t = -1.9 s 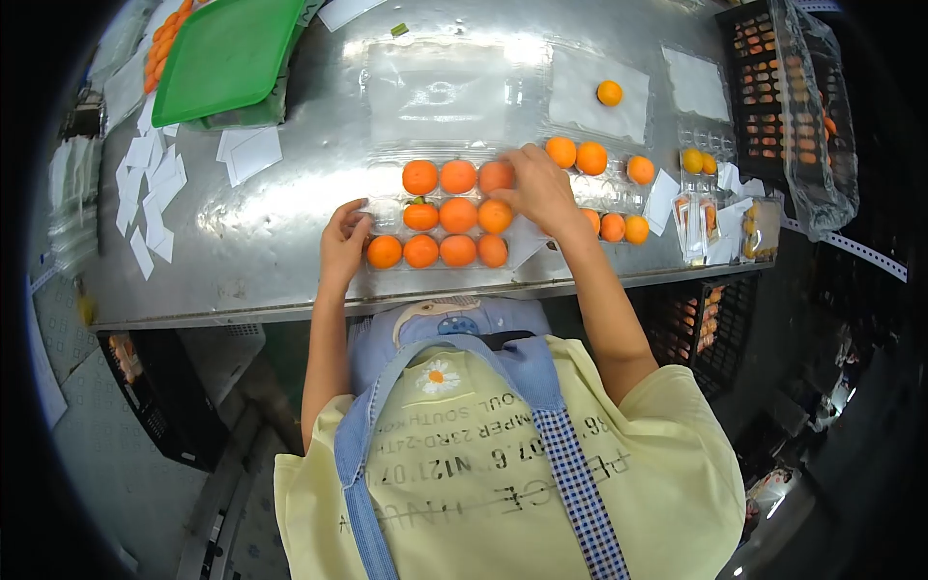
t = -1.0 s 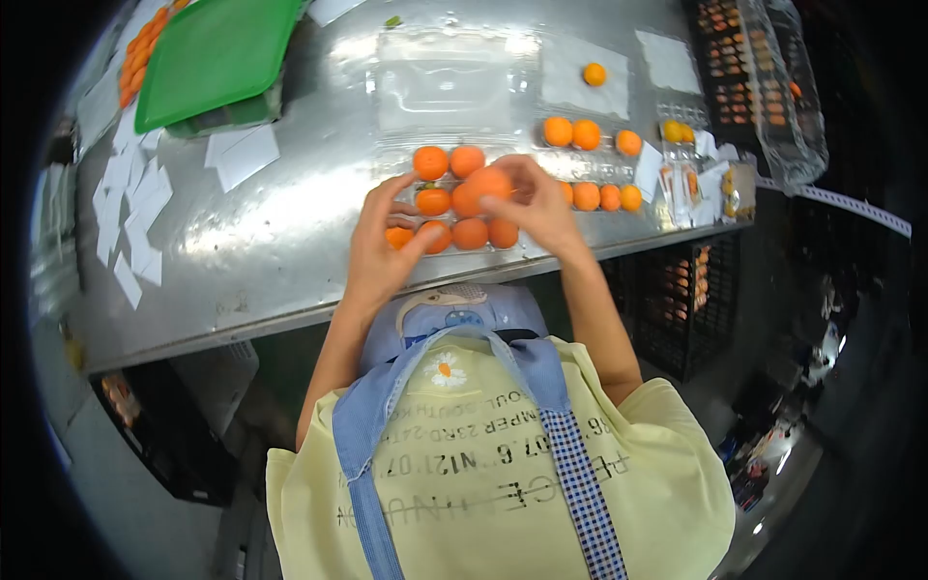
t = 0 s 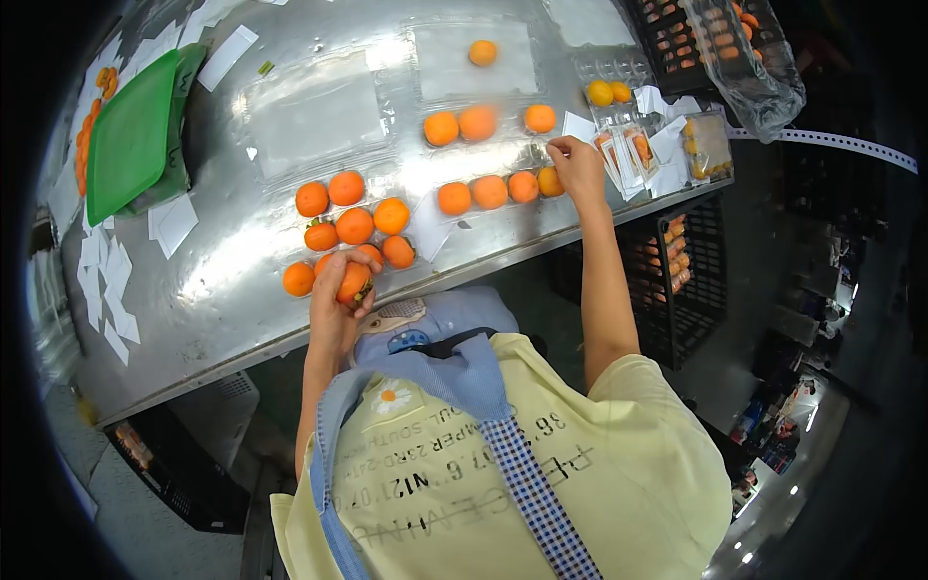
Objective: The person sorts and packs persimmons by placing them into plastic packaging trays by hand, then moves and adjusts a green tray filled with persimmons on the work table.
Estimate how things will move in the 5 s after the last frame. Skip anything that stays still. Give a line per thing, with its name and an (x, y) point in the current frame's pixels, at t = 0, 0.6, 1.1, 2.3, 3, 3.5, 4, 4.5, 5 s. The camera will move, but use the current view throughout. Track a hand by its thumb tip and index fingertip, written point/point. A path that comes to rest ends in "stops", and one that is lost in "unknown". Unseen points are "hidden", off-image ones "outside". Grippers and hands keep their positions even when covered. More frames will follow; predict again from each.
red-orange persimmon: (352, 281) (371, 271) (346, 269) (349, 256) (287, 298) (269, 295) (261, 259) (312, 212) (329, 208)
orange persimmon: (347, 187) (347, 187) (347, 187) (347, 187) (347, 187) (342, 189) (334, 193) (326, 198) (316, 203)
left hand: (338, 256)/(364, 259) (355, 246)/(384, 250) (319, 248)/(363, 242) (305, 263)/(331, 235) (261, 290)/(290, 270) (251, 288)/(267, 267) (211, 277)/(260, 232) (271, 263)/(265, 251) (288, 272)/(284, 263)
right hand: (549, 146)/(553, 143) (545, 143)/(548, 143) (514, 246)/(512, 228) (354, 288)/(345, 225) (346, 207)/(337, 176) (346, 202)/(326, 182) (279, 284)/(258, 229) (317, 207)/(310, 209) (330, 199)/(321, 197)

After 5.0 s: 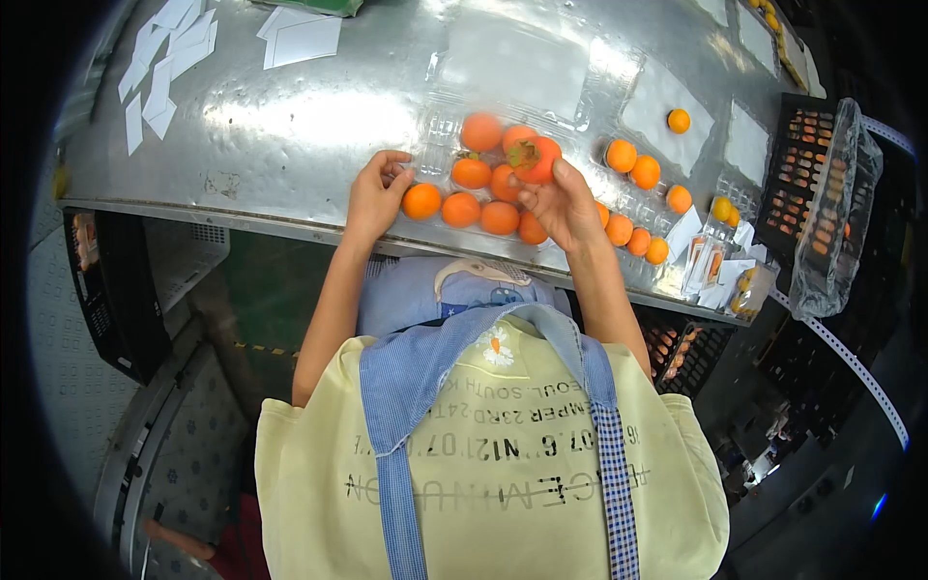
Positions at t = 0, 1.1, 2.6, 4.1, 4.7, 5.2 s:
red-orange persimmon: (536, 159) (536, 171) (472, 174) (591, 195) (684, 234) (675, 225)
left hand: (411, 173)/(409, 161) (444, 175)/(424, 131) (451, 153)/(490, 145) (475, 164)/(502, 159) (496, 188)/(505, 180) (500, 195)/(508, 185)
right hand: (557, 158)/(525, 140) (565, 156)/(523, 158) (537, 189)/(523, 173) (583, 213)/(595, 178) (676, 243)/(693, 224) (673, 237)/(684, 215)

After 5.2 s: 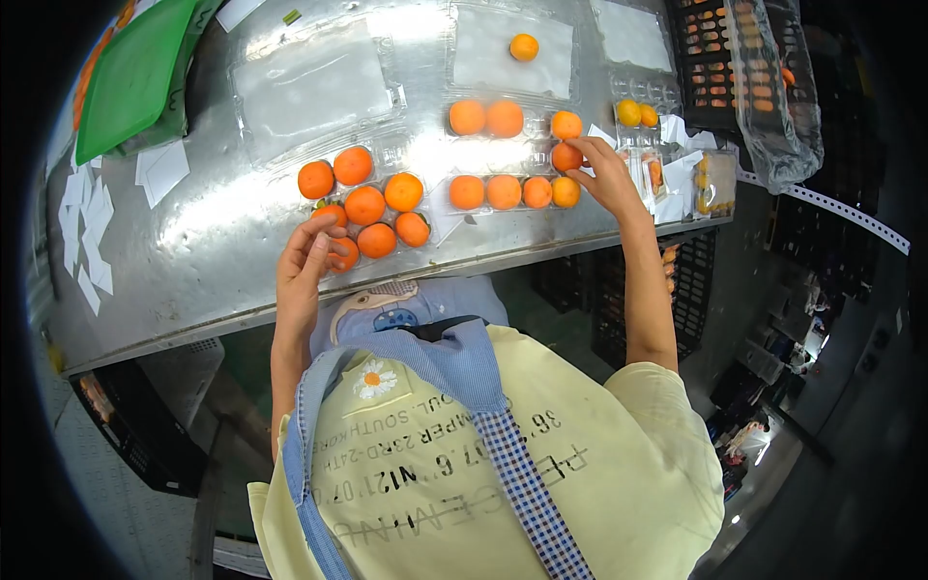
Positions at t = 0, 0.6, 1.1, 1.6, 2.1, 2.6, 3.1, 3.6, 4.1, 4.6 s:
orange persimmon: (352, 165) (352, 165) (352, 165) (352, 172) (328, 208) (313, 222) (311, 233) (311, 239) (317, 238) (271, 269)
left hand: (324, 235)/(335, 218) (308, 236)/(319, 217) (286, 244)/(297, 226) (289, 239)/(300, 221) (295, 233)/(302, 199) (316, 261)/(284, 205) (318, 256)/(264, 218) (321, 268)/(292, 213) (326, 266)/(301, 212) (232, 252)/(280, 236)
right hand: (571, 170)/(573, 141) (543, 153)/(553, 123) (351, 184)/(337, 156) (353, 179)/(336, 154) (324, 231)/(307, 184) (325, 242)/(314, 187) (311, 257)/(305, 208) (311, 229)/(308, 205) (315, 231)/(313, 209) (321, 236)/(316, 218)

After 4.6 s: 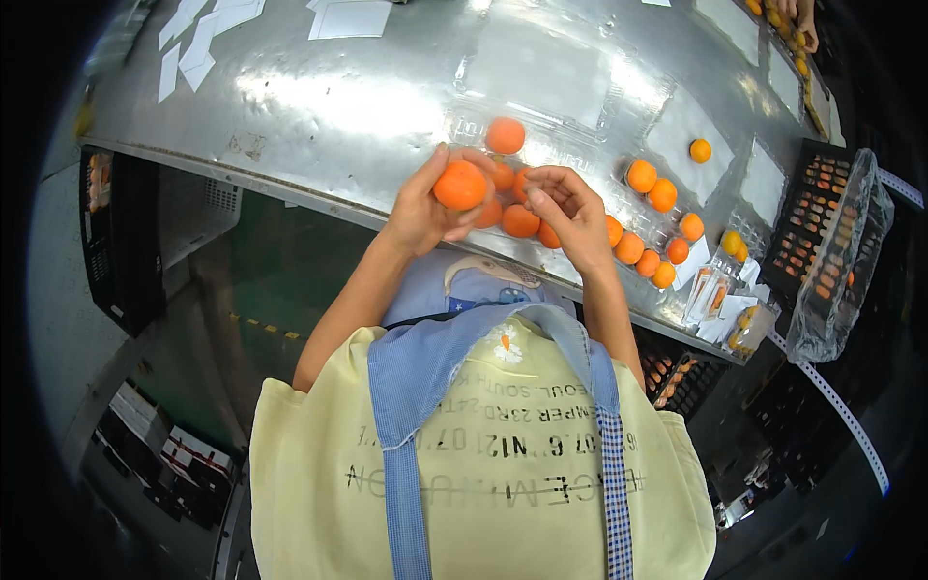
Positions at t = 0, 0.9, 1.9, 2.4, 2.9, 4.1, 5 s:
orange persimmon: (460, 184) (581, 166) stops
orange persimmon: (505, 136) (505, 136) (505, 136) (503, 135) (521, 141) (515, 179) (505, 179)
left hand: (438, 141)/(495, 165) (472, 152)/(495, 166) (467, 166)/(474, 158) (463, 168)/(473, 161) (480, 156)/(491, 150) (500, 176)/(510, 156) (503, 193)/(503, 148)
right hand: (532, 193)/(529, 175) (572, 185)/(589, 149) (578, 178)/(587, 143) (500, 149)/(505, 121) (520, 159)/(522, 118) (545, 169)/(509, 180) (503, 217)/(524, 158)

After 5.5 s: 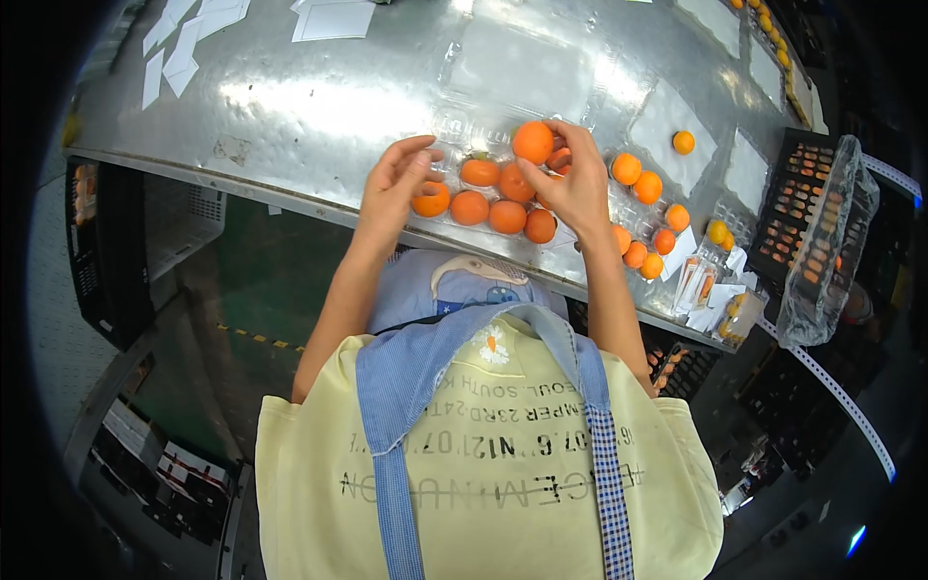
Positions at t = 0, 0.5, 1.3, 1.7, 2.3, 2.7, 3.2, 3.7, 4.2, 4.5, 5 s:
orange persimmon: (532, 142) (496, 134) stops
orange persimmon with green calyx: (480, 171) (480, 171) (479, 168) (490, 179) (510, 184) (854, 273) hidden hidden hidden hidden hidden
light orange persimmon: (429, 197) (429, 197) (429, 197) (429, 197) (429, 197) (429, 197) (429, 197) (428, 201) (459, 185) (438, 174) (451, 195)
left hand: (425, 155)/(433, 138) (406, 166)/(414, 156) (448, 191)/(442, 152) (493, 211)/(487, 149) (504, 226)/(506, 156) (452, 192)/(446, 152) (415, 221)/(407, 194) (407, 184)/(413, 171) (453, 213)/(462, 156) (406, 156)/(450, 159) (433, 166)/(469, 187)
right hand: (524, 164)/(547, 128) (495, 150)/(501, 116) (486, 182)/(487, 154) (493, 206)/(502, 155) (511, 200)/(503, 164) (865, 298)/(851, 264) (588, 177)/(589, 146) (431, 212)/(431, 181) (478, 180)/(458, 179) (496, 174)/(480, 168) (451, 225)/(463, 165)

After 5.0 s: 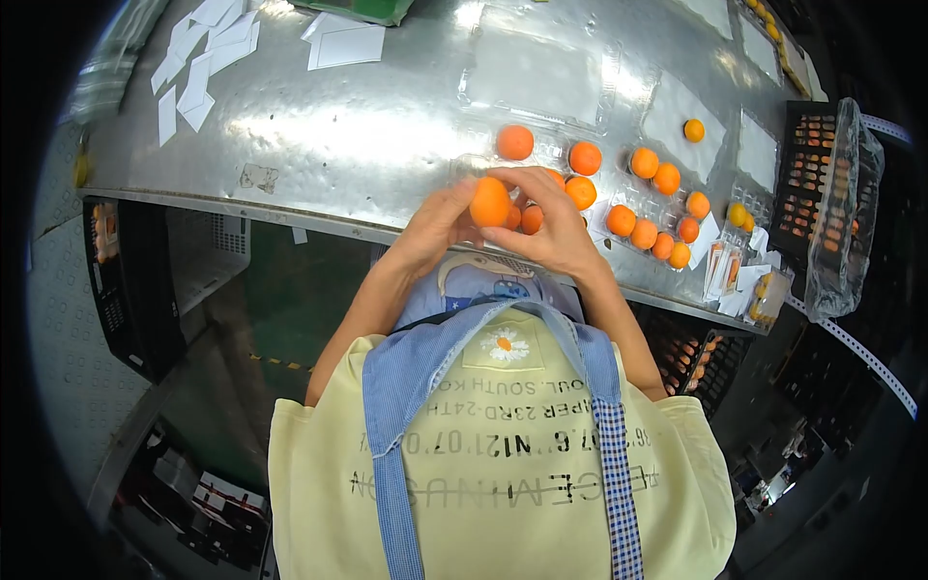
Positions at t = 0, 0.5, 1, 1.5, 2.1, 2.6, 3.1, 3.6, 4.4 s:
light orange persimmon: (489, 202) (477, 200) (462, 208) stops
orange persimmon: (509, 217) (509, 217) (509, 217) (502, 215) (511, 199) (507, 204) (496, 205) (448, 218) (517, 193)
left hand: (468, 176)/(502, 194) (421, 180)/(430, 177) (454, 206)/(440, 182) (454, 201)/(439, 175) (508, 217)/(503, 171) (505, 238)/(497, 171) (489, 200)/(502, 172) (429, 170)/(463, 195) (467, 168)/(472, 156)
right hand: (491, 230)/(496, 172) (479, 220)/(490, 181) (472, 223)/(481, 180) (508, 234)/(504, 197) (514, 228)/(524, 176) (524, 208)/(504, 186) (496, 237)/(508, 173) (513, 214)/(522, 174) (516, 215)/(529, 180)

